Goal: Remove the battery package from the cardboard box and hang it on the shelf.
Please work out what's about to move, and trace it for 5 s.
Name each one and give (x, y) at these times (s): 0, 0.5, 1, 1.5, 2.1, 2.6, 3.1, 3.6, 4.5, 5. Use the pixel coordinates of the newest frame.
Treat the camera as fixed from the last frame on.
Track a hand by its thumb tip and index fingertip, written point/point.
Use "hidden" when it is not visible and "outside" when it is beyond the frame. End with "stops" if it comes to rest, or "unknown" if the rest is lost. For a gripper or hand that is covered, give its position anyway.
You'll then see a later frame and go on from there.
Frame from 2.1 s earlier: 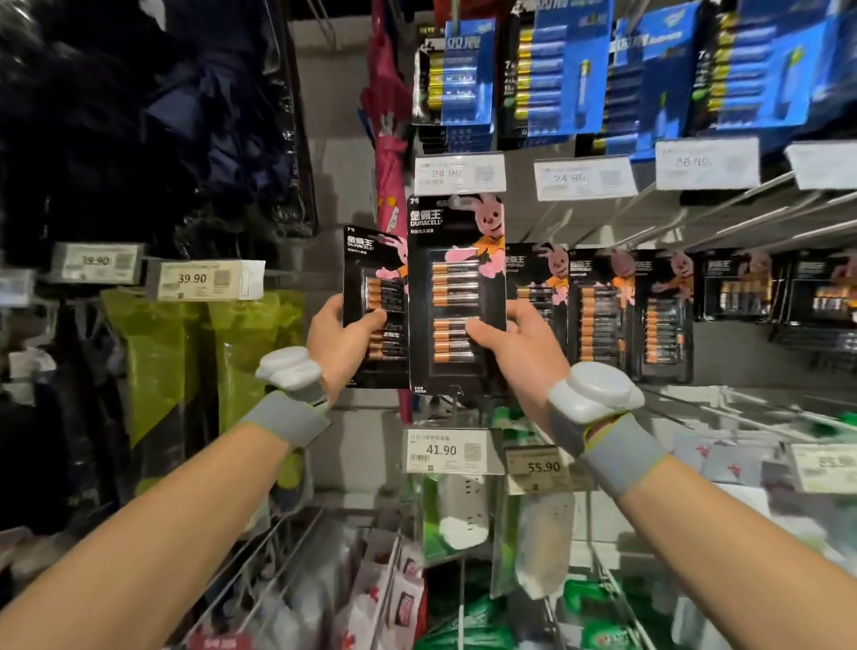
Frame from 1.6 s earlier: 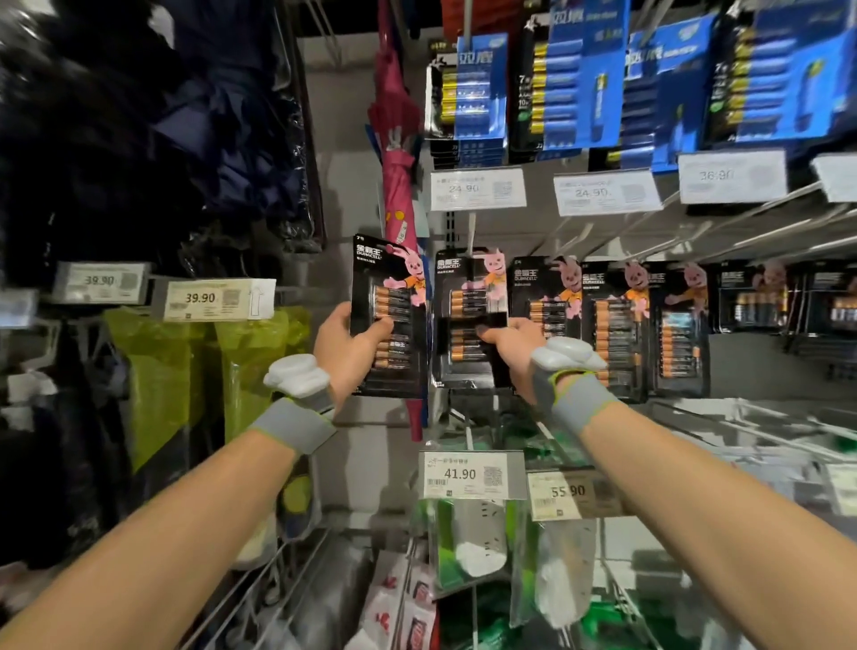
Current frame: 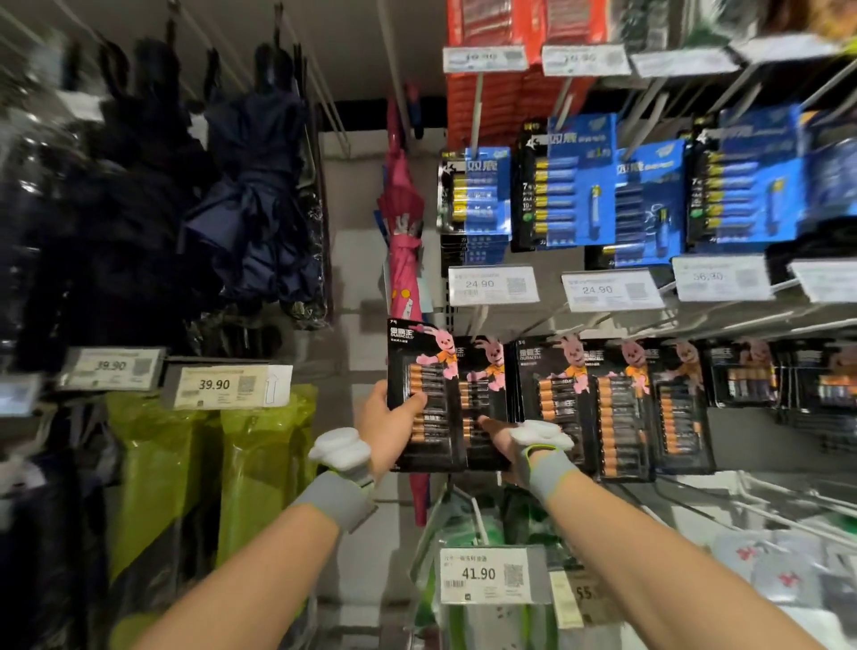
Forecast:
black Duracell battery pack: (427, 395) (470, 425) (499, 430) (490, 407) (472, 404) (473, 397) (476, 396) (475, 402) hidden hidden
left hand: (423, 391)/(414, 382) (455, 424)/(448, 410) (484, 439)/(473, 444) (476, 403)/(460, 406) (461, 403)/(445, 408) (465, 397)/(447, 404) (468, 402)/(446, 403) (473, 405)/(471, 404) unknown

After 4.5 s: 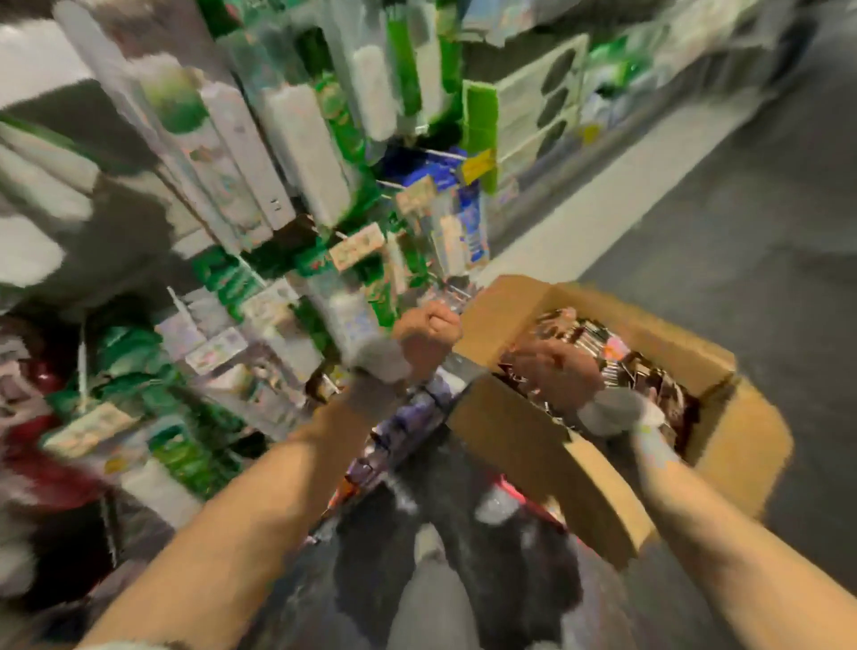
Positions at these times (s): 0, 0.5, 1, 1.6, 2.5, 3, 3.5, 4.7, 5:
large black Duracell battery pack: hidden (578, 352) (578, 352) (578, 349) (590, 351) (596, 365) (604, 370) (612, 367) (614, 341)
black Duracell battery pack: hidden (534, 339) (534, 339) (534, 339) (535, 337) (536, 340) (541, 344) (556, 346) (549, 324)
left hand: (454, 326)/(462, 326) (537, 380)/(539, 380) (518, 339)/(519, 339) (520, 328)/(519, 329) (528, 336)/(529, 329) (541, 344)/(529, 331) (542, 346)/(517, 328) (552, 348)/(528, 337) (549, 331)/(544, 322)
right hand: (520, 372)/(514, 363) (609, 424)/(610, 418) (584, 368)/(592, 378) (562, 345)/(604, 376) (579, 349)/(617, 371) (589, 365)/(624, 384) (597, 368)/(632, 386) (611, 364)/(623, 381) (612, 343)/(618, 352)

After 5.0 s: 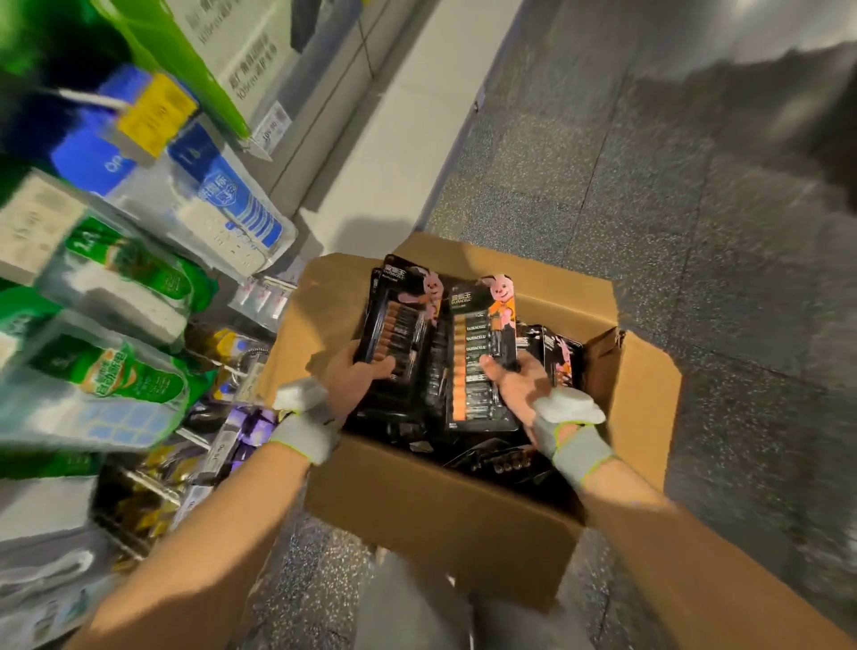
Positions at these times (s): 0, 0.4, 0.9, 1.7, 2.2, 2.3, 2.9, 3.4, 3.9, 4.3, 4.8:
large black Duracell battery pack: (482, 355) (409, 345) outside hidden hidden hidden hidden hidden hidden hidden hidden
black Duracell battery pack: (399, 335) (312, 344) outside hidden hidden hidden hidden hidden hidden hidden hidden
left hand: (395, 364)/(387, 348) (308, 390)/(306, 369) outside unknown
right hand: (480, 360)/(490, 365) (408, 355)/(419, 349) outside/(46, 644) unknown

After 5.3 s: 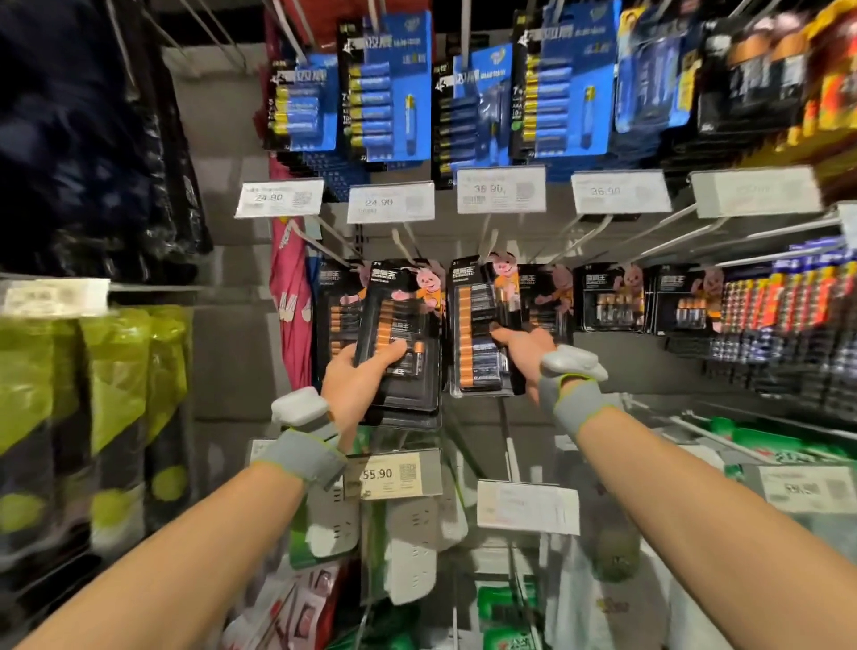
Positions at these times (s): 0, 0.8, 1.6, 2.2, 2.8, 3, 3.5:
black Duracell battery pack: (402, 335) (415, 334) (444, 351) (545, 367) (613, 322) (603, 315) (593, 315)
black Duracell battery pack: hidden hidden (407, 339) (484, 365) (522, 344) (517, 348) (507, 345)
left hand: (407, 337)/(391, 344) (417, 336)/(413, 345) (447, 359)/(427, 357) (517, 376)/(489, 375) (530, 368)/(511, 356) (529, 367)/(509, 355) (516, 359)/(504, 349)
right hand: (492, 326)/(516, 327) (492, 342)/(512, 344) (493, 319)/(493, 354) (551, 353)/(563, 392) (635, 306)/(631, 309) (620, 299)/(616, 304) (612, 311)/(609, 313)

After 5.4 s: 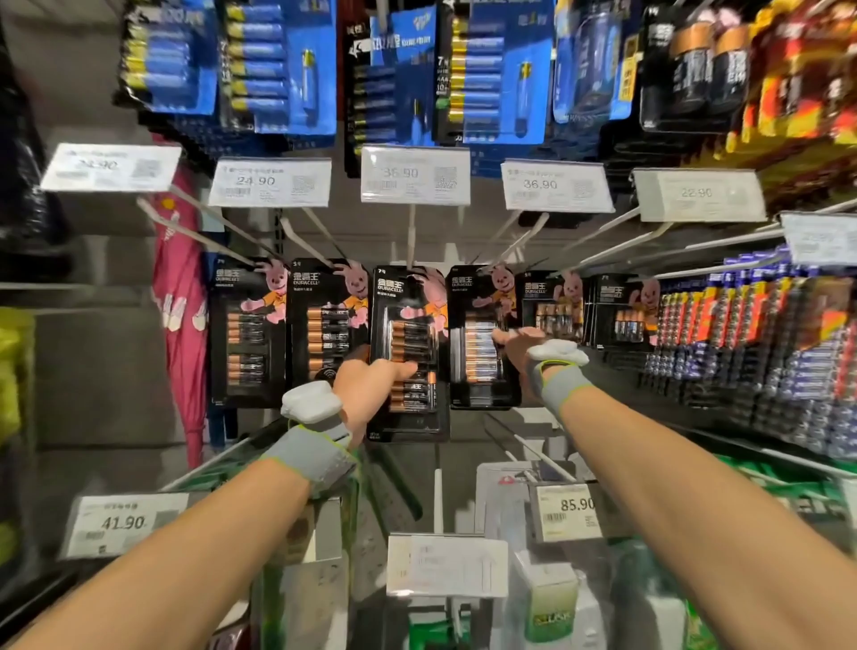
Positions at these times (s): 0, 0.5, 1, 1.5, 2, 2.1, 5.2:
black Duracell battery pack: (410, 352) (409, 352) (422, 362) (413, 361) (470, 379) (482, 380) (473, 339)
left hand: (420, 358)/(378, 354) (413, 361)/(382, 358) (429, 362)/(395, 346) (416, 368)/(385, 359) (475, 387)/(454, 375) (480, 381)/(458, 387) (453, 361)/(454, 366)
right hand: (496, 333)/(511, 340) (498, 326)/(520, 338) (504, 329)/(514, 346) (488, 350)/(489, 359) (491, 369)/(509, 386) (507, 372)/(527, 391) (524, 355)/(518, 347)

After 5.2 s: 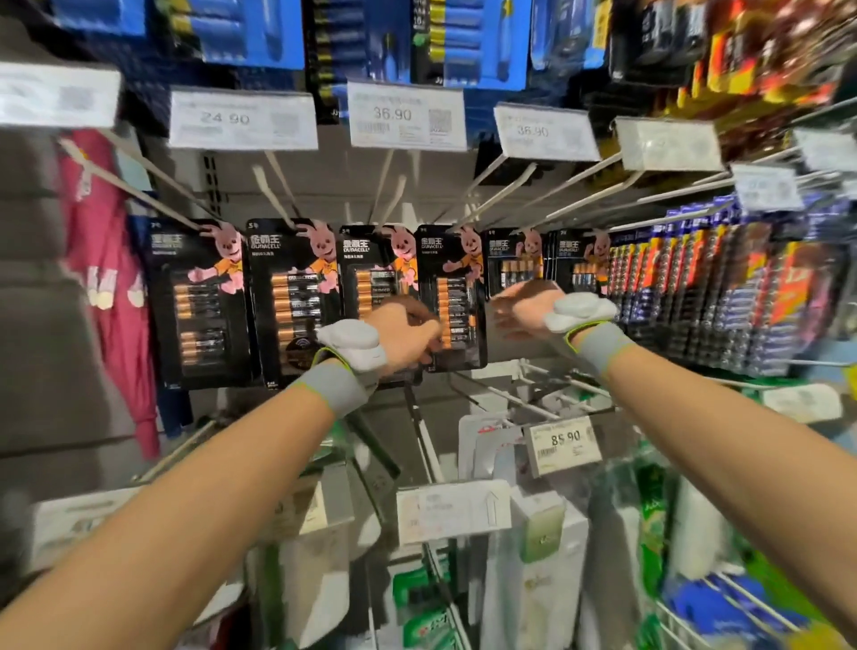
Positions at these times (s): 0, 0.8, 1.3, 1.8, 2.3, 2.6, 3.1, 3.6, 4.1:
left hand: (434, 321)/(435, 326) outside outside outside outside outside outside outside outside
right hand: (499, 311)/(492, 304) outside unknown

